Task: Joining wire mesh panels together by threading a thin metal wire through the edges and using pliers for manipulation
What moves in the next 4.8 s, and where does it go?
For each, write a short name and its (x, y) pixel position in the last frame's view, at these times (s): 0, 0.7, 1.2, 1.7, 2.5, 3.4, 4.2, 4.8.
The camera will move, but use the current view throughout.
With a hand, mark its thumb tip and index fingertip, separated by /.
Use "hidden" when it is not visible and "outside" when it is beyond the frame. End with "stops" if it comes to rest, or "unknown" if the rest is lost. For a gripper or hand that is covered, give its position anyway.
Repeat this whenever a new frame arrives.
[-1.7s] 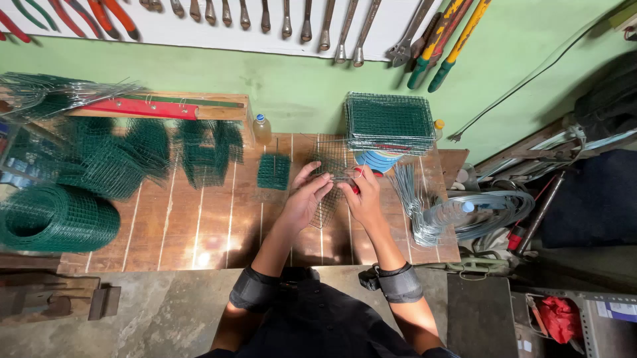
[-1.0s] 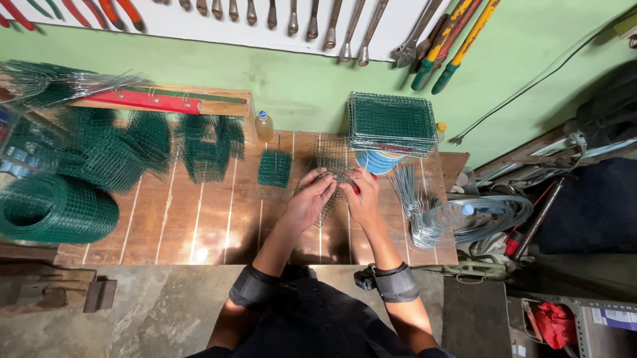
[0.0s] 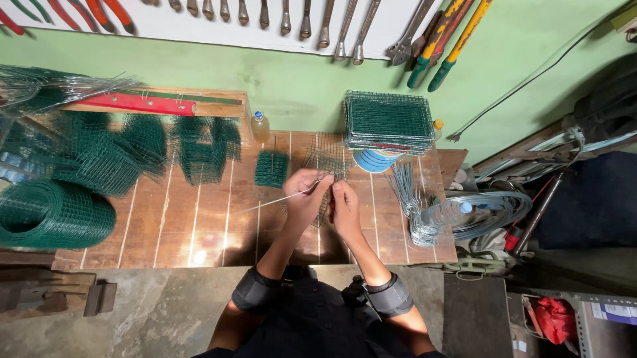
red-handled pliers: (333, 199) (364, 182) (359, 188) (351, 196) (329, 175) (317, 168) (315, 174) (316, 174)
bent metal wire: (311, 190) (341, 182) (337, 181) (320, 180) (306, 181) (290, 167) stops
small wire mesh piece: (328, 169) (338, 171) (336, 171) (331, 167) (306, 160) (300, 152) stops
left hand: (328, 179)/(323, 173) (330, 178)/(328, 163) (331, 179)/(327, 162) (319, 174)/(316, 160) (285, 172)/(282, 158) (289, 175)/(290, 165) (286, 170)/(285, 164) (289, 170)/(279, 156)
right hand: (338, 184)/(333, 199) (342, 189)/(352, 176) (341, 187)/(350, 186) (336, 188)/(347, 185) (318, 172)/(320, 183) (301, 164)/(304, 172) (297, 167)/(311, 180) (299, 169)/(303, 178)

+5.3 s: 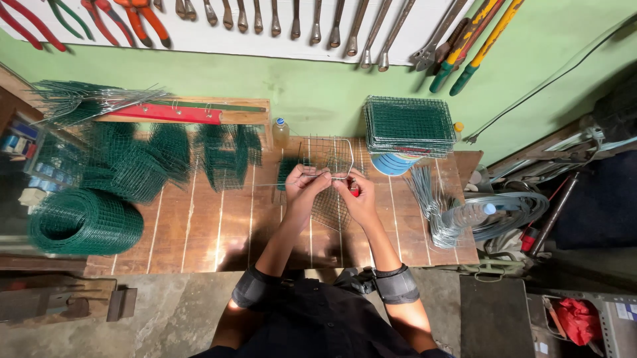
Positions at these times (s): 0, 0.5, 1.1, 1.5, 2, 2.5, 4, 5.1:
red-handled pliers: (354, 189) (356, 190) (358, 186) (352, 187) (364, 184) (366, 186) (365, 188) (368, 194)
bent metal wire: (332, 178) (335, 179) (330, 183) (330, 179) (338, 175) (339, 176) (342, 177) (345, 181)
small wire mesh piece: (329, 158) (333, 159) (340, 165) (335, 163) (347, 157) (346, 157) (348, 159) (348, 162)
left hand: (325, 176)/(315, 173) (328, 178)/(315, 176) (334, 183)/(321, 180) (329, 181)/(320, 174) (327, 181)/(324, 165) (326, 178)/(326, 165) (333, 183)/(329, 166) (336, 184)/(331, 170)
right hand: (335, 183)/(334, 178) (337, 185)/(337, 179) (343, 181)/(347, 186) (343, 179)/(340, 185) (355, 172)/(356, 183) (355, 174)/(355, 182) (355, 176)/(355, 187) (357, 181)/(356, 188)

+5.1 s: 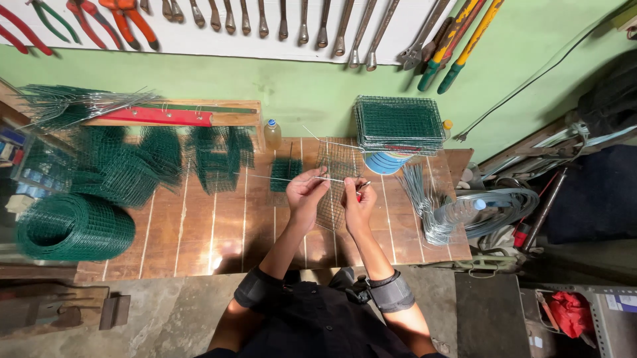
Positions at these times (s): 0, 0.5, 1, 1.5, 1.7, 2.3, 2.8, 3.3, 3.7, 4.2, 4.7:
red-handled pliers: (359, 192) (356, 191) (340, 204) (340, 216) (340, 217) (341, 224) stops
bent metal wire: (336, 180) (334, 179) (300, 175) (291, 183) (294, 183) (311, 197) (323, 170) stops
small wire mesh piece: (338, 161) (337, 161) (306, 161) (294, 163) (297, 162) (308, 174) (319, 150) stops
left hand: (327, 183)/(322, 170) (323, 178)/(319, 170) (285, 167)/(277, 152) (271, 169)/(263, 155) (272, 166)/(266, 151) (297, 158)/(294, 144) (315, 179)/(313, 158) (319, 186)/(315, 158) (314, 181)/(312, 160) (310, 174)/(309, 165) (312, 175)/(310, 170)
right hand: (348, 179)/(347, 187) (346, 179)/(345, 186) (334, 211)/(338, 196) (340, 228)/(340, 212) (337, 227)/(340, 215) (334, 168)/(332, 160) (343, 167)/(348, 169) (342, 171)/(349, 174) (341, 172)/(347, 175) (334, 175)/(342, 179) (337, 176)/(344, 179)

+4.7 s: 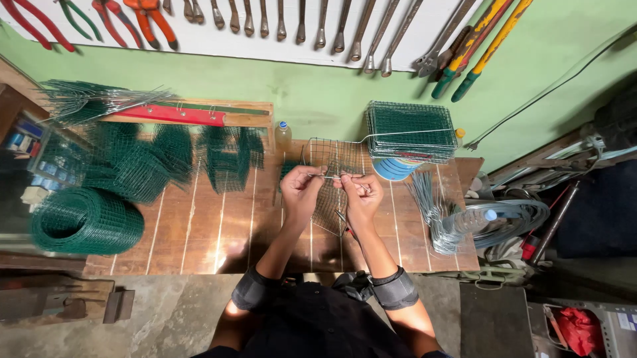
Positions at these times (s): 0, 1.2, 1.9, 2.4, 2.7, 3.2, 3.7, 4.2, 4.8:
bent metal wire: (330, 177) (337, 179) (337, 178) (337, 180) (336, 181) (337, 182) (334, 183) (337, 183) (341, 185)
left hand: (320, 176)/(319, 171) (332, 185)/(331, 163) (329, 182)/(326, 164) (330, 183)/(326, 161) (328, 181)/(326, 162) (323, 183)/(325, 163) (325, 183)/(324, 165) (331, 182)/(328, 158) (335, 186)/(332, 163)

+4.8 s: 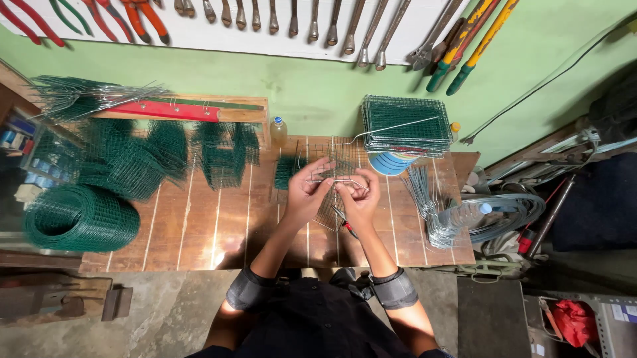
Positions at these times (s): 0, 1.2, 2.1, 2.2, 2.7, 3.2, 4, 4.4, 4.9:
bent metal wire: (336, 180) (334, 177) (337, 182) (338, 181) (336, 182) (328, 190) (325, 207) (320, 190) (314, 199)
small wire mesh piece: (323, 161) (318, 159) (322, 166) (323, 164) (322, 164) (321, 173) (328, 186) (322, 181) (309, 185)
left hand: (330, 180)/(327, 158) (326, 177)/(320, 153) (332, 185)/(329, 162) (333, 183)/(329, 161) (330, 184)/(326, 160) (309, 170)/(298, 147) (314, 177)/(312, 166) (312, 175)/(311, 167) (299, 180)/(301, 177)
right hand: (339, 185)/(355, 170) (343, 183)/(354, 164) (345, 179)/(361, 178) (347, 179)/(361, 177) (343, 181)/(359, 178) (344, 184)/(359, 180) (347, 178)/(357, 164) (348, 173)/(346, 163) (338, 185)/(336, 177)

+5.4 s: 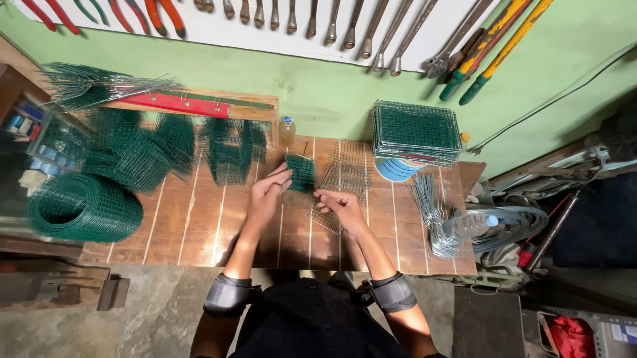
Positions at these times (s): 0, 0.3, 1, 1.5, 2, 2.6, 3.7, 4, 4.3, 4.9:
bent metal wire: (309, 169) (294, 167) (255, 178) (250, 211) (262, 221) stops
small wire mesh piece: (300, 173) (283, 167) (244, 182) (253, 196) (262, 205) stops
left hand: (282, 183)/(289, 171) (273, 185)/(267, 168) (247, 199)/(237, 186) (254, 214)/(246, 199) (253, 216)/(248, 203) (317, 210)/(316, 199) (427, 225)/(427, 208) (428, 227)/(428, 209) (432, 225)/(435, 212) (470, 228)/(471, 216)
right hand: (323, 196)/(317, 191) (309, 197)/(299, 190) (280, 201)/(281, 200) (271, 223)/(274, 219) (297, 218)/(291, 213) (362, 217)/(362, 211) (436, 213)/(442, 206) (441, 213)/(446, 205) (453, 218)/(456, 210) (491, 223)/(496, 219)

